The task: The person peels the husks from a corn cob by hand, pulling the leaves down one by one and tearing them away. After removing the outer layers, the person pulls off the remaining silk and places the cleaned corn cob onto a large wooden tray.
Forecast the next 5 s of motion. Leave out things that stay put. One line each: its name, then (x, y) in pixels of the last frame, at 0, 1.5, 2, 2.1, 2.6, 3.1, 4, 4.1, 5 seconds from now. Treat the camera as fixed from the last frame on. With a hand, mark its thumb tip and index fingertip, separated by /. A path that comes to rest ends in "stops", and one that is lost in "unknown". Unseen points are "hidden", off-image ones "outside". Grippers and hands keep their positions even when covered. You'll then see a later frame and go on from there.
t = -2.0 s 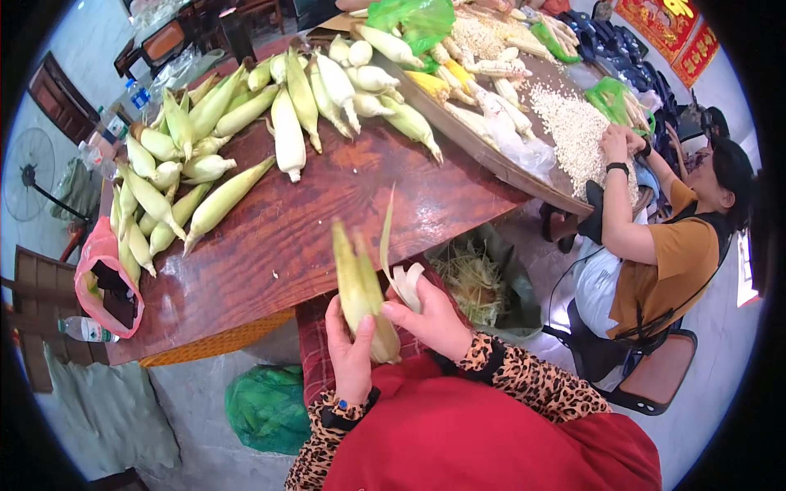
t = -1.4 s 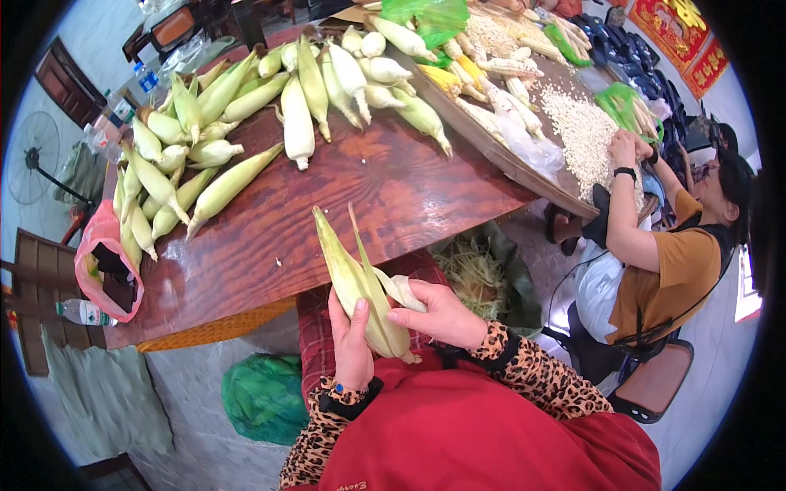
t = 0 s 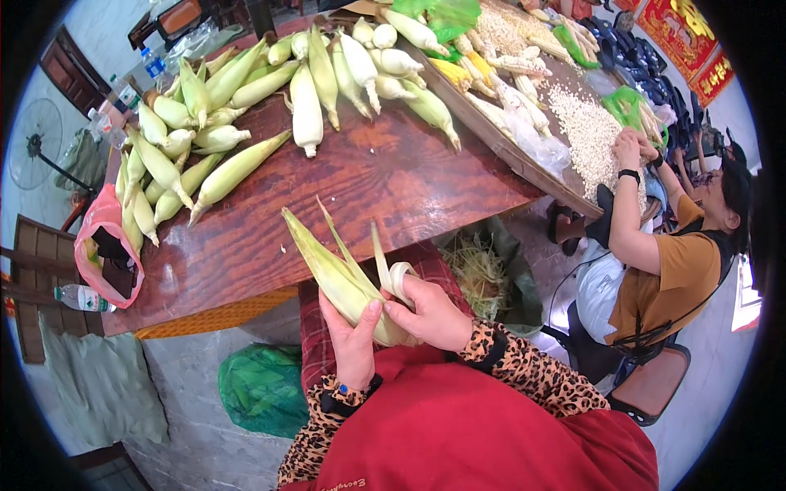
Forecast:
bunch of corn husk strips: (397, 277) (401, 279) (407, 275) (410, 273) (413, 273) (403, 287) (405, 292) (405, 292) (399, 285)
left hand: (377, 304)/(334, 274) (378, 313)/(334, 276) (384, 314)/(342, 274) (380, 313)/(334, 275) (375, 311)/(325, 274) (374, 313)/(326, 275) (388, 314)/(334, 276) (388, 314)/(334, 276) (378, 311)/(333, 278)
right hand: (387, 306)/(387, 288) (391, 309)/(391, 286) (395, 297)/(394, 288) (399, 296)/(397, 288) (403, 294)/(394, 287) (391, 314)/(385, 302) (396, 320)/(394, 305) (396, 320)/(394, 304) (391, 312)/(395, 300)

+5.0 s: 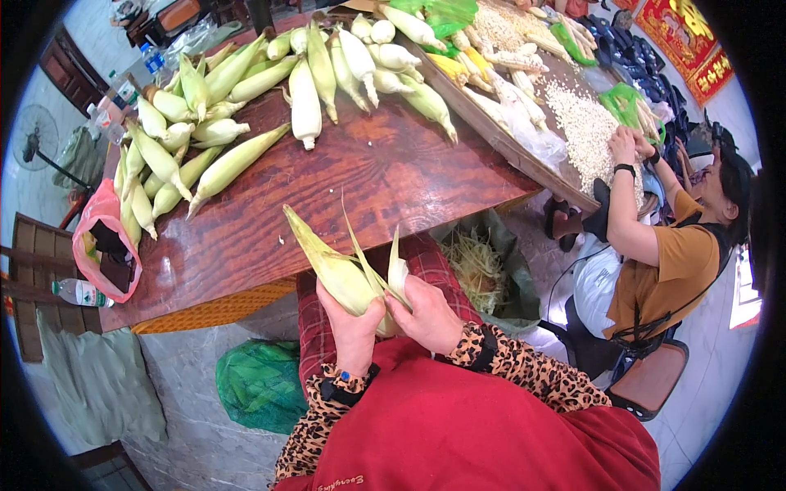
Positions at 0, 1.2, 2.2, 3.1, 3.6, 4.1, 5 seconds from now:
ear of corn in pale green husk: (344, 277) (343, 283) (336, 288) (344, 285) (293, 293) (288, 295) (372, 278)
bunch of corn husk strips: (398, 274) (421, 243) hidden hidden hidden hidden hidden
single pale husk leaf: hidden hidden hidden (392, 267) (416, 310) hidden hidden
left hand: (377, 300)/(332, 267) (365, 292)/(329, 266) (305, 271)/(344, 258) (333, 279)/(346, 266) (254, 285)/(277, 271) (250, 287)/(279, 267) (383, 301)/(355, 263)
right hand: (390, 301)/(394, 290) (413, 256)/(409, 259) (447, 263)/(442, 257) (395, 223)/(389, 228) (485, 228)/(485, 237) (495, 265)/(496, 256) (388, 246)/(392, 242)

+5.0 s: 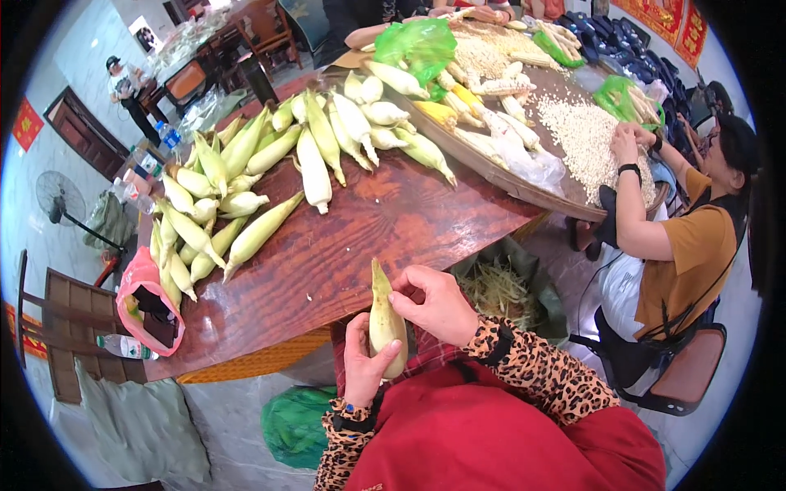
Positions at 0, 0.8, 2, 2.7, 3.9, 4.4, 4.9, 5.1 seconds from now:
ear of corn in pale green husk: (386, 324) (355, 326) (324, 342) (352, 331) (347, 331) (359, 324) (337, 322) (332, 334)
bunch of thin corn husk strips: hidden hidden (454, 255) (380, 304) (390, 324) (393, 321) (415, 278) (476, 256)
left hand: (399, 342)/(372, 312) (337, 326)/(360, 307) (327, 344)/(321, 319) (373, 337)/(347, 316) (373, 336)/(345, 319) (384, 332)/(355, 312) (363, 325)/(325, 308) (345, 333)/(321, 317)
right hand: (393, 297)/(397, 292) (382, 306)/(370, 293) (460, 249)/(456, 249) (382, 303)/(377, 308) (384, 341)/(385, 327) (393, 336)/(392, 326) (416, 282)/(415, 279) (468, 246)/(466, 247)

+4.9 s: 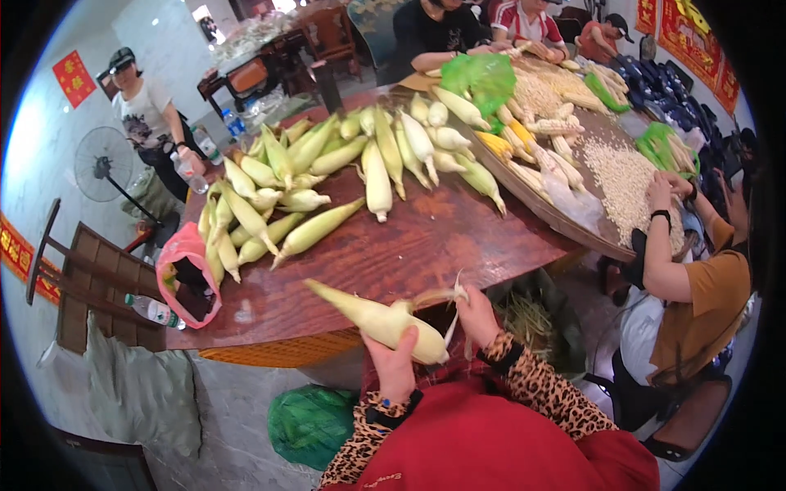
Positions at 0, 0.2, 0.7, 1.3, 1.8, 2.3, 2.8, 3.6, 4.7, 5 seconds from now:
ear of corn in pale green husk: (384, 324) (377, 335) (396, 326) (398, 322) (396, 328) (389, 330) (403, 334) (388, 326) (396, 329) (400, 331)
bunch of thin corn husk strips: (458, 296) (514, 284) (440, 322) (433, 328) (432, 331) (513, 284) (453, 330) (493, 285) (451, 329) (446, 334)
left hand: (409, 330)/(375, 311) (390, 335)/(369, 318) (418, 329)/(398, 317) (418, 334)/(394, 309) (422, 341)/(393, 313) (400, 334)/(377, 307) (423, 341)/(393, 311) (409, 336)/(373, 307) (426, 341)/(388, 313) (428, 350)/(387, 316)
right hand: (458, 300)/(457, 297) (509, 273)/(507, 274) (441, 330)/(442, 326) (431, 339)/(432, 333) (429, 346)/(432, 339) (509, 279)/(506, 278) (444, 341)/(442, 335) (495, 291)/(492, 284) (440, 348)/(446, 341) (438, 353)/(443, 347)

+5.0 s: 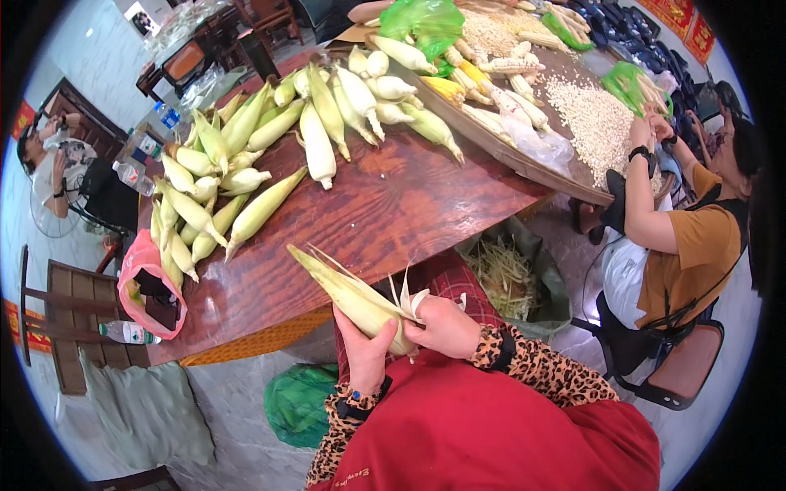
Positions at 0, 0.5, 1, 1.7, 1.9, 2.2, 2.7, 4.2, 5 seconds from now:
ear of corn in pale green husk: (360, 306) (354, 318) (347, 308) (351, 281) (362, 291) (347, 305) (356, 299) (336, 323) (351, 312)
bunch of thin corn husk strips: (411, 302) (456, 255) (406, 298) (404, 290) (427, 269) (515, 242) hidden hidden hidden
left hand: (393, 322)/(344, 291) (369, 324)/(338, 296) (374, 324)/(331, 297) (391, 306)/(358, 280) (386, 301)/(362, 276) (339, 297)/(349, 286) (353, 305)/(346, 282) (345, 328)/(329, 305) (394, 329)/(355, 300)
right hand: (405, 325)/(410, 316) (448, 264)/(451, 266) (399, 328)/(402, 320) (402, 326)/(404, 313) (427, 292)/(431, 284) (514, 256)/(518, 255) (518, 284)/(527, 282) (465, 305)/(457, 285) (407, 335)/(405, 324)

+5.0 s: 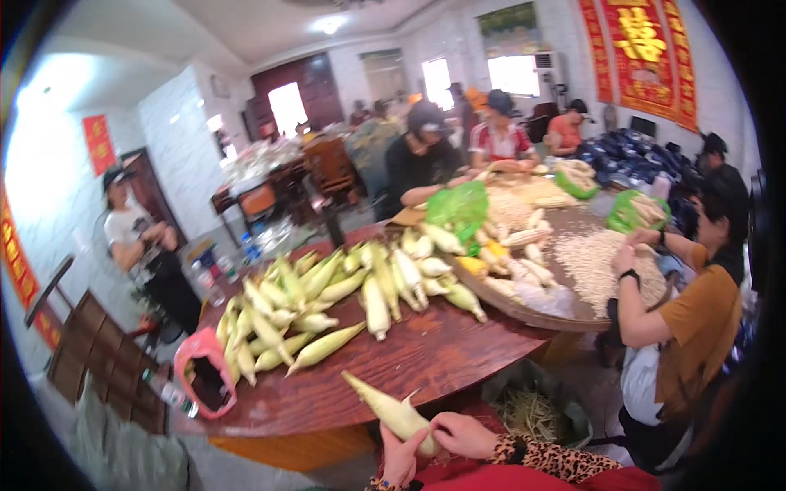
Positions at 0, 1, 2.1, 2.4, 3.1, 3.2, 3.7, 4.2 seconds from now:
ear of corn in pale green husk: (395, 415) (386, 419) (393, 416) (393, 415) (403, 409) (403, 408) (404, 420) (373, 420)
long pale husk strip: hidden hidden (457, 402) (480, 377) (428, 411) (428, 411) (454, 400) hidden
left hand: (426, 430)/(398, 410) (413, 430)/(387, 410) (414, 423)/(385, 407) (405, 417)/(389, 404) (427, 426)/(388, 403) (427, 425)/(389, 402) (403, 417)/(396, 407) (354, 416)/(374, 409)
right hand: (435, 433)/(435, 427) (424, 429)/(422, 424) (484, 396)/(486, 396) (495, 373)/(492, 371) (437, 429)/(441, 422) (436, 429)/(440, 422) (458, 406)/(455, 404) (534, 406)/(540, 393)

